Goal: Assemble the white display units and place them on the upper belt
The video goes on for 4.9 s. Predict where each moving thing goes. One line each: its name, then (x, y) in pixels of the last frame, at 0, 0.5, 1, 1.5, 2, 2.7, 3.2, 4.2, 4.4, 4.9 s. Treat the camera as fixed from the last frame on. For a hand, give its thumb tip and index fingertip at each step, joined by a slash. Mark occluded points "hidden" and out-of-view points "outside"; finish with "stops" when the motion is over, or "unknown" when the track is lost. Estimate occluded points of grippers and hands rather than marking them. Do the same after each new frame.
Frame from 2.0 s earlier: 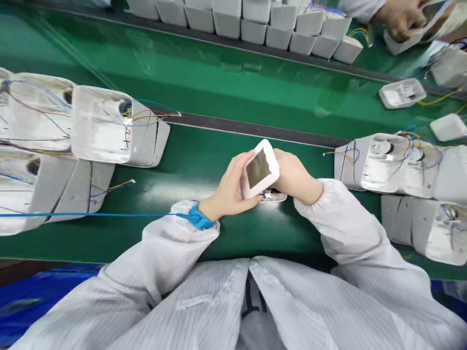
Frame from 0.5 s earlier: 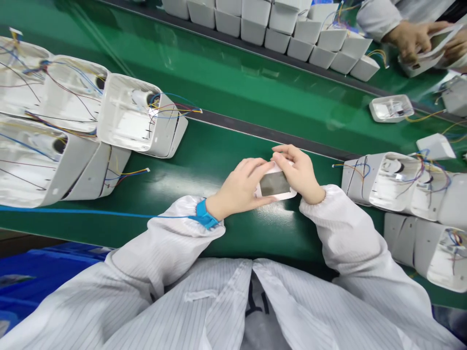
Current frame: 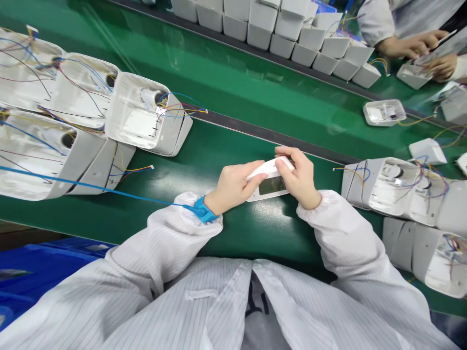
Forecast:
white display unit with screen: (269, 180) (273, 183) (266, 171) (270, 147) (261, 167) (263, 167) (264, 167) (264, 166) (264, 166) (279, 142)
left hand: (265, 175)/(266, 164) (267, 178)/(270, 168) (258, 164)/(260, 157) (251, 157)/(248, 138) (270, 183)/(256, 152) (270, 180)/(256, 151) (270, 178)/(259, 149) (270, 178)/(259, 150) (270, 178)/(259, 149) (268, 174)/(258, 141)
right hand: (276, 160)/(274, 151) (276, 161)/(274, 165) (277, 158)/(271, 150) (271, 168)/(274, 152) (265, 176)/(263, 158) (266, 176)/(264, 158) (267, 175)/(266, 156) (267, 175)/(266, 157) (267, 175)/(266, 156) (291, 149)/(292, 136)

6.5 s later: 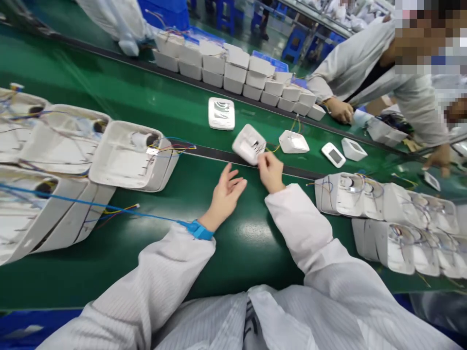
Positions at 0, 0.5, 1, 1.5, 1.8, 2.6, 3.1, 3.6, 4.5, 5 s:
white base housing with wires: (249, 144) (283, 203) (334, 215) (449, 210) (455, 219) hidden hidden hidden hidden hidden
white base housing with wires: (293, 142) (293, 142) (293, 142) (293, 142) (293, 142) (293, 142) (243, 140) (257, 199) (263, 204) (265, 206)
white front panel with screen: (333, 155) (333, 155) (333, 155) (333, 155) (333, 155) (333, 155) (333, 155) (333, 155) (292, 144) (251, 190)
left hand: (246, 183)/(235, 166) (251, 200)/(257, 192) (259, 200)/(262, 198) (268, 212)/(265, 207) (268, 214)/(264, 208) (253, 193)/(254, 197) (233, 178)/(236, 177) (249, 191)/(254, 184) (250, 187)/(254, 186) (232, 176)/(250, 171)
right hand: (259, 156)/(258, 163) (285, 210)/(282, 199) (311, 240)/(312, 233) (466, 225)/(451, 230) (438, 224)/(437, 229) (258, 154)/(257, 145) (253, 149)/(251, 155) (274, 158)/(274, 154) (296, 148)/(289, 155) (282, 192)/(274, 197)

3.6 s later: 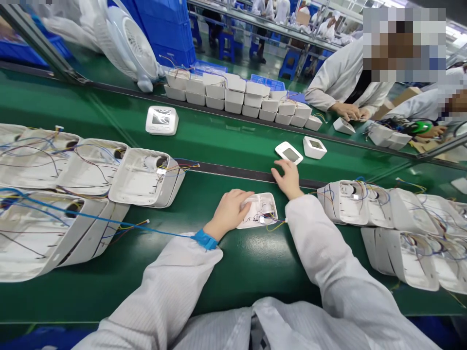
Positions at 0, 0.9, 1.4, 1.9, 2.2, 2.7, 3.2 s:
white front panel with screen: (289, 154) (287, 154) (238, 199) (236, 192) (239, 195) (244, 199) (245, 200)
left hand: (250, 203)/(255, 195) (250, 199)/(254, 197) (231, 190)/(249, 184) (220, 184)/(248, 184) (232, 189)/(250, 188) (249, 205)/(253, 192) (251, 208)/(252, 198)
right hand: (273, 169)/(274, 165) (294, 158)/(288, 165) (279, 202)/(273, 207) (265, 219)/(266, 217) (259, 199)/(252, 197) (255, 207)/(259, 206) (260, 191)/(259, 198)

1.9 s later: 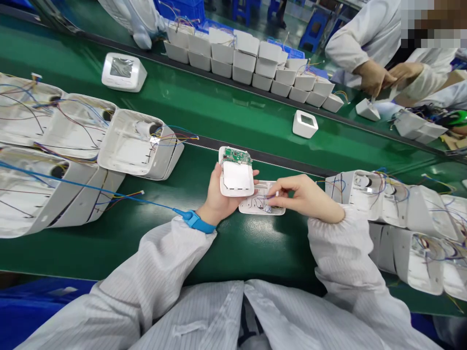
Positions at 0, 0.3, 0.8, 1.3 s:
white front panel with screen: (236, 171) (240, 175) (245, 179) (246, 181)
left hand: (219, 160)/(250, 164) (232, 167)/(253, 169) (250, 187)/(256, 173) (251, 190)/(254, 179)
right hand: (266, 203)/(267, 201) (261, 181)/(253, 179) (256, 189)/(260, 188) (263, 172)/(262, 180)

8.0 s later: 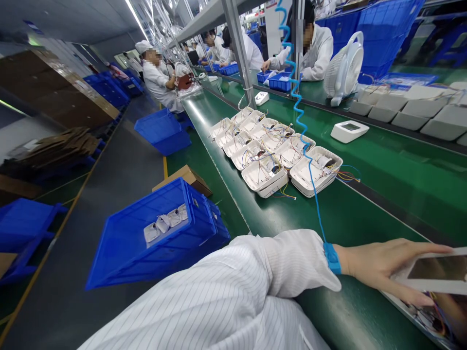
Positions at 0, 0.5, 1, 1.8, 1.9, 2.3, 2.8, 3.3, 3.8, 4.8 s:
white front panel with screen: (436, 271) (435, 265) (438, 259) (415, 244) (415, 241) (420, 241) (425, 246) (430, 252) stops
left hand: (435, 321)/(456, 246) (437, 310)/(452, 247) (435, 301)/(447, 245) (405, 271)/(421, 246) (402, 269)/(423, 247) (403, 266)/(427, 254) (408, 270)/(431, 255) (412, 277)/(433, 256) (421, 288)/(434, 246) (418, 283)/(435, 250)

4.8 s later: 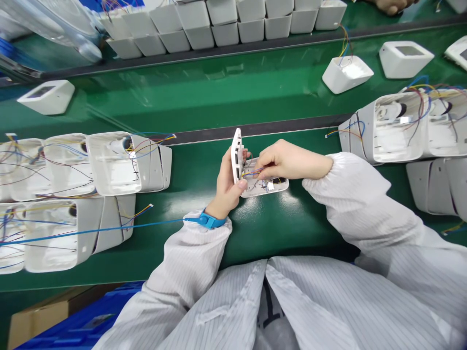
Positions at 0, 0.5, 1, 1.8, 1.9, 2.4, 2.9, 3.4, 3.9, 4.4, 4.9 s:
white base housing with wires: (264, 179) (264, 179) (275, 181) (272, 184) (269, 180) (253, 167) (256, 168) (250, 164) (238, 152) (239, 157) (235, 156)
white front panel with screen: (237, 157) (246, 160) (265, 176) (271, 179) (267, 174) (254, 171) (260, 175) (251, 166) (238, 149) (242, 167) (239, 166)
left hand: (245, 184)/(240, 150) (257, 189)/(246, 148) (262, 196)/(272, 165) (274, 198)/(269, 158) (271, 189)/(261, 155) (241, 163)/(242, 154) (248, 170)/(250, 157) (235, 158)/(240, 154) (209, 153)/(222, 144) (246, 178)/(216, 141) (243, 167)/(218, 145)
right hand: (256, 178)/(256, 180) (258, 167)/(257, 168) (267, 168)/(266, 171) (250, 148)/(249, 147) (249, 146)/(250, 138) (252, 151)/(247, 143) (251, 148)/(255, 152) (249, 147)/(251, 139) (250, 155)/(244, 143) (246, 173)/(238, 146) (245, 167)/(237, 145)

